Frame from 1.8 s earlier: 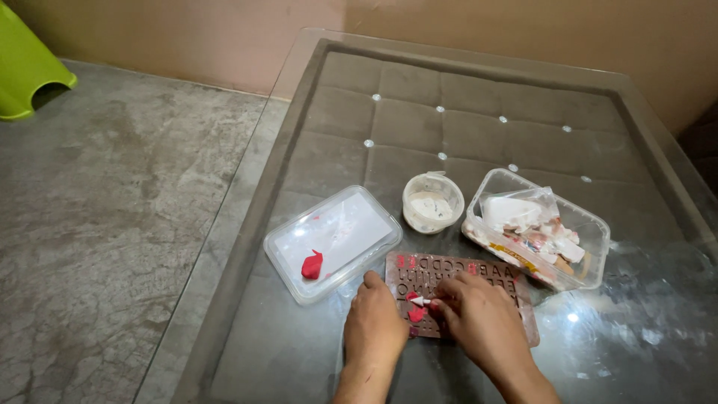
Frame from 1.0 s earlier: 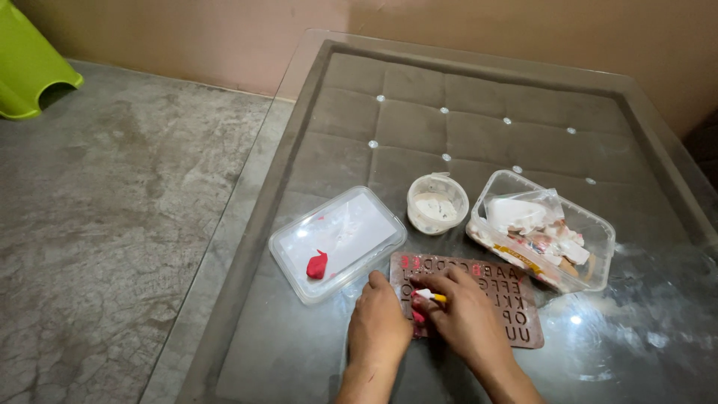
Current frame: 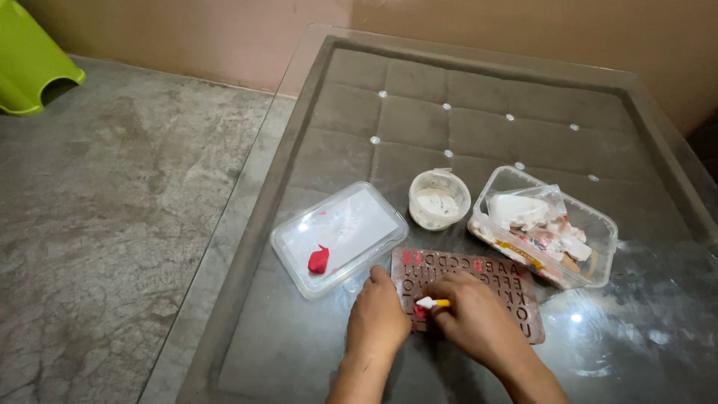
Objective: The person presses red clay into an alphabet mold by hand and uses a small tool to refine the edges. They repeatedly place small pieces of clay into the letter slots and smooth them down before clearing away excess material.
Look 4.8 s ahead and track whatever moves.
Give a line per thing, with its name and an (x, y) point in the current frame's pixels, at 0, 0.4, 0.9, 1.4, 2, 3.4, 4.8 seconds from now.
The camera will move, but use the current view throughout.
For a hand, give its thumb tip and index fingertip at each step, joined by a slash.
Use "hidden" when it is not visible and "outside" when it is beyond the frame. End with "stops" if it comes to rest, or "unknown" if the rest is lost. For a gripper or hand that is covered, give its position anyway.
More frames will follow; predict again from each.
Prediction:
yellow sculpting tool with white tip: (442, 303) (456, 297) (481, 291) (517, 270) (465, 276) (435, 284) (439, 299)
small red clay piece: (421, 311) (423, 300) (437, 283) (483, 266) (431, 284) (413, 292) (410, 295)
left hand: (396, 306)/(383, 283) (401, 295)/(387, 282) (424, 269)/(421, 261) (392, 276)/(383, 267) (388, 303)/(383, 292) (376, 285)/(383, 283) (404, 291)/(369, 281)
right hand: (438, 313)/(426, 296) (432, 304)/(427, 289) (437, 292)/(433, 273) (491, 270)/(476, 255) (444, 282)/(439, 276) (424, 301)/(423, 283) (433, 307)/(439, 291)

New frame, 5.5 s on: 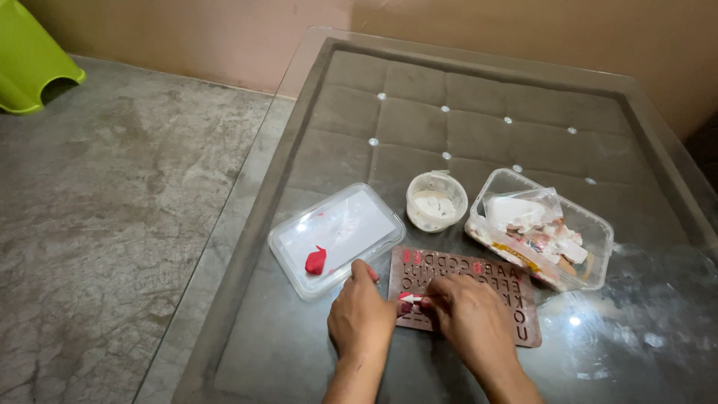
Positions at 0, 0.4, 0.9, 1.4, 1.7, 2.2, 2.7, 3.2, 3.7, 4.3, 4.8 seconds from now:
yellow sculpting tool with white tip: (427, 300) (426, 296) (430, 290) (429, 294) (435, 294) (434, 295) (430, 295) (432, 298) (437, 306) (434, 293) (441, 289)
left hand: (399, 302)/(367, 278) (399, 306)/(368, 280) (408, 311)/(369, 281) (404, 307)/(369, 278) (407, 308)/(369, 279) (407, 309)/(368, 281) (402, 308)/(369, 280) (407, 317)/(370, 282) stops
right hand: (426, 303)/(433, 292) (425, 298)/(432, 292) (431, 292)/(437, 290) (426, 298)/(429, 283) (427, 300)/(430, 287) (424, 300)/(430, 286) (423, 300)/(427, 285) (426, 304)/(429, 288) (431, 311)/(432, 297) (428, 297)/(433, 280) (439, 296)/(442, 288)

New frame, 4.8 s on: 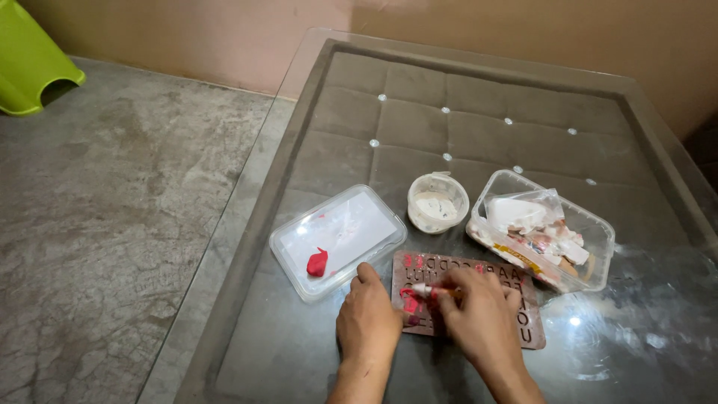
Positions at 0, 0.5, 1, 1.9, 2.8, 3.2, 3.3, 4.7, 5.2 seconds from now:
yellow sculpting tool with white tip: (442, 291) (423, 285) (428, 283) (422, 311) (480, 289) (479, 286) (513, 278) (586, 260) (658, 272)
small red clay piece: (411, 303) (406, 304) (408, 305) hidden (435, 280) (450, 267) (477, 260) (537, 250) (611, 243)
left hand: (405, 315)/(369, 283) (402, 317)/(371, 282) (404, 318)/(373, 283) (392, 314)/(378, 280) (423, 274)/(432, 276) (417, 268)/(429, 265) (393, 273)/(388, 270) (403, 245)/(396, 235) (511, 179)/(507, 171)
right hand: (440, 298)/(443, 289) (406, 300)/(418, 276) (421, 294)/(425, 277) (423, 321)/(419, 302) (443, 286)/(443, 269) (454, 274)/(460, 263) (477, 259)/(475, 257) (541, 250)/(537, 253) (609, 252)/(599, 241)

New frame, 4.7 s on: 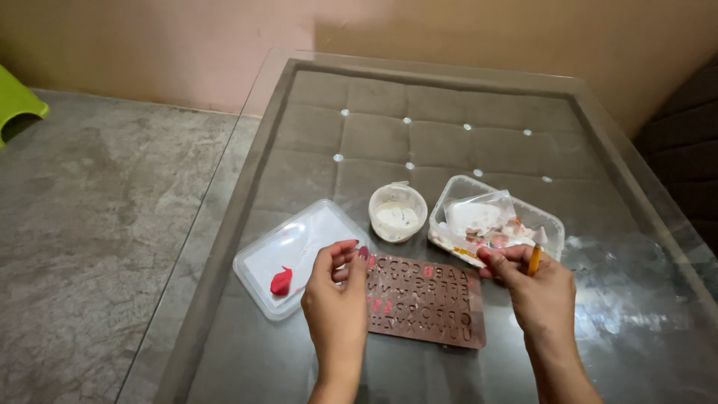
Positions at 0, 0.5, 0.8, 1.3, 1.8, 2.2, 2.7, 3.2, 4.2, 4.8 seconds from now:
yellow sculpting tool with white tip: (534, 259) (596, 267) (608, 256) (571, 248) (527, 245) (482, 252) (460, 263) (461, 265) (459, 265) (456, 272)
clear rectangular plastic lid: (301, 258) (301, 258) (301, 258) (301, 258) (301, 258) (301, 258) (301, 258) (301, 258) (284, 227) (286, 251)
large red clay lump: (282, 283) (282, 283) (282, 283) (309, 270) (339, 256) (365, 244) (318, 258) (352, 272) (310, 257) (330, 252)
small red clay piece: (484, 254) (535, 245) (559, 236) (522, 232) (488, 237) (443, 252) (431, 270) hidden hidden hidden
left hand: (358, 257)/(352, 248) (457, 187)/(454, 180) (487, 194)/(487, 189) (308, 262)/(295, 243) (266, 258)/(263, 252) (367, 248)/(368, 242) (321, 260)/(322, 254) (354, 262)/(362, 265) (310, 256)/(306, 251) (334, 254)/(329, 256)
right hand: (493, 253)/(491, 255) (552, 251)/(544, 240) (565, 235)/(557, 235) (531, 240)/(522, 228) (496, 240)/(486, 238) (446, 255)/(436, 243) (438, 266)/(430, 263) (448, 274)/(440, 263) (452, 273)/(460, 263) (447, 298)/(456, 267)

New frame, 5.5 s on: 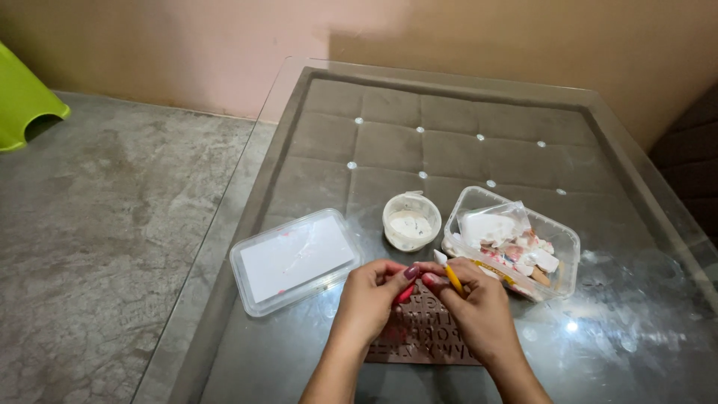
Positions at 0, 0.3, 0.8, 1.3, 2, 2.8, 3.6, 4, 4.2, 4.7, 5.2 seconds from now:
yellow sculpting tool with white tip: (453, 277) (456, 277) (452, 276) (454, 277) (525, 255) (528, 262) (506, 265) (508, 258) (503, 241) (413, 199) (404, 210)
large red clay lump: (405, 293) (407, 293) (414, 292) (412, 288) (308, 261) stops
small red clay piece: (427, 278) (424, 288) (429, 278) (425, 277) (485, 249) (493, 258) (474, 267) (481, 260) (476, 246) hidden hidden
left hand: (410, 268)/(413, 277) (414, 274)/(402, 265) (416, 269)/(425, 283) (414, 264)/(414, 283) (328, 261)/(295, 247) (352, 278)/(346, 280) (373, 275)/(363, 276) (391, 255)/(387, 254) (373, 227)/(385, 212) (311, 219)/(345, 195) (318, 221)/(341, 201)
right hand: (429, 282)/(420, 268) (427, 289)/(418, 271) (428, 280)/(427, 275) (430, 278)/(430, 279) (498, 255)/(489, 251) (498, 256)/(491, 266) (482, 268)/(472, 269) (488, 257)/(475, 263) (483, 243)/(472, 244) (408, 221)/(418, 219) (417, 218)/(422, 213)

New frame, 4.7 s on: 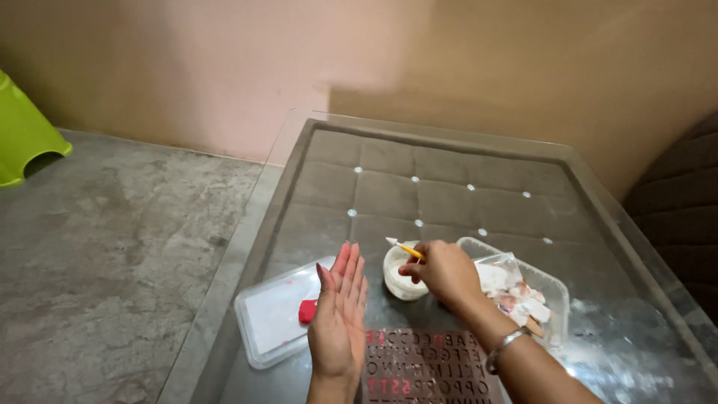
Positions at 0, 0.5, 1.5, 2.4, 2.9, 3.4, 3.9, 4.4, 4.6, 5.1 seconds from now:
yellow sculpting tool with white tip: (412, 251) (402, 260) (507, 354) (464, 373) (482, 372) (467, 367) (495, 362) (475, 363) (464, 366) (460, 364)
brown alphabet mold: (426, 369) (426, 369) (426, 378) (427, 379) (426, 378) (425, 378) (421, 378) (419, 368) (417, 361) (417, 357)
small red clay piece: hidden hidden (482, 357) (462, 387) (468, 385) (463, 382) (486, 373) (456, 378) (449, 382) (445, 383)
left hand: (316, 272)/(348, 247) (322, 273)/(343, 252) (430, 381)/(427, 383) (414, 377)/(407, 362) (414, 375)/(409, 362) (416, 381)/(407, 361) (415, 376)/(409, 362) (407, 367)/(406, 365) (404, 362)/(403, 359) (399, 363)/(399, 357)
right hand: (407, 273)/(416, 271) (415, 268)/(419, 264) (482, 356)/(481, 366) outside/(466, 395) (463, 389)/(462, 389) outside/(466, 383) (478, 383)/(480, 381) (459, 377)/(458, 380) (454, 382)/(451, 386) (447, 386)/(449, 375)

